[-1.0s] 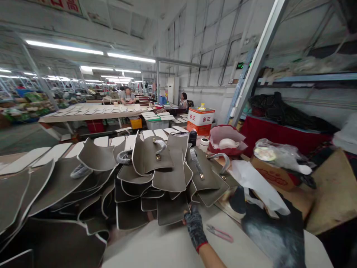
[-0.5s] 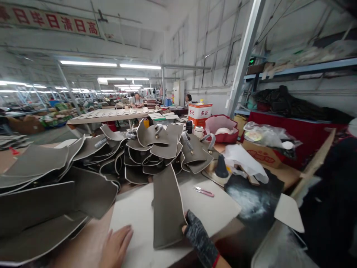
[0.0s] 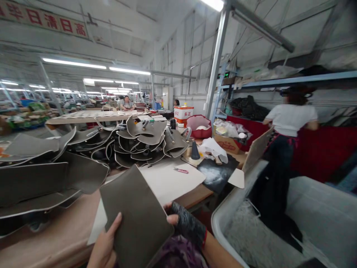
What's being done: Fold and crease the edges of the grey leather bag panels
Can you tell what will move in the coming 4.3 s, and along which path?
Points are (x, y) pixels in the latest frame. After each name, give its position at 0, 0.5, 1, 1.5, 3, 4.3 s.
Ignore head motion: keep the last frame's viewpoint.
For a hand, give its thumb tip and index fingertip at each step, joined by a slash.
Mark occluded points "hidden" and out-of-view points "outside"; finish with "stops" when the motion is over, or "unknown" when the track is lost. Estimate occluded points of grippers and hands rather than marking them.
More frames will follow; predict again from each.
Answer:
grey leather bag panel: (136, 217) (145, 205) (143, 175) (142, 177) (144, 172) (140, 179)
left hand: (127, 212)/(127, 208) (133, 204)/(132, 202) (142, 169)/(141, 174) (146, 171)/(146, 178) (128, 171)/(131, 165) (134, 174)/(137, 179)
right hand: (169, 213)/(166, 206) (158, 183)/(159, 188) (148, 168)/(151, 170) (146, 169)/(148, 174) (154, 166)/(153, 170) (150, 163)/(147, 162)

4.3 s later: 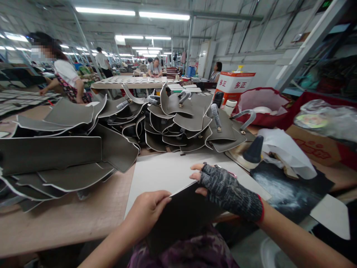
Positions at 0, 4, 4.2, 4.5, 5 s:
grey leather bag panel: (189, 122) (177, 169) (171, 190) (176, 210) (182, 198)
right hand: (199, 185)/(192, 179) (207, 174)/(195, 173) unknown

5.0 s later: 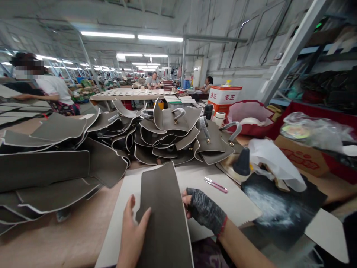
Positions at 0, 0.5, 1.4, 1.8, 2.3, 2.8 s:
grey leather bag panel: (164, 220) (157, 213) (157, 216) (160, 224) (168, 221) (167, 234)
left hand: (151, 209)/(143, 202) (164, 202)/(160, 214) (155, 200)/(155, 214) (142, 209)/(148, 200) (151, 213)/(156, 213) (167, 210)/(168, 216)
right hand: (182, 200)/(182, 204) (162, 205)/(166, 211) (165, 217)/(163, 206) (187, 208)/(177, 200) (189, 196)/(183, 195) (185, 206)/(183, 208)

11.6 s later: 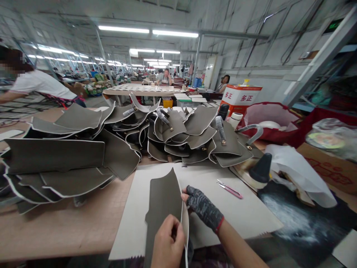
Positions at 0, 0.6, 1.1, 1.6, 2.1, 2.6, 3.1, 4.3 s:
grey leather bag panel: (166, 216) (162, 224) (170, 220) (162, 221) (177, 236) (186, 241) (181, 240) (181, 257)
left hand: (179, 223)/(178, 235) (179, 211)/(169, 227) (170, 214)/(163, 237) (171, 201)/(171, 219) (159, 224)/(164, 212) (179, 224)/(175, 220) (177, 215)/(164, 226) (177, 224)/(167, 231)
right hand: (181, 195)/(184, 198) (177, 210)/(180, 214) (190, 197)/(191, 202) unknown

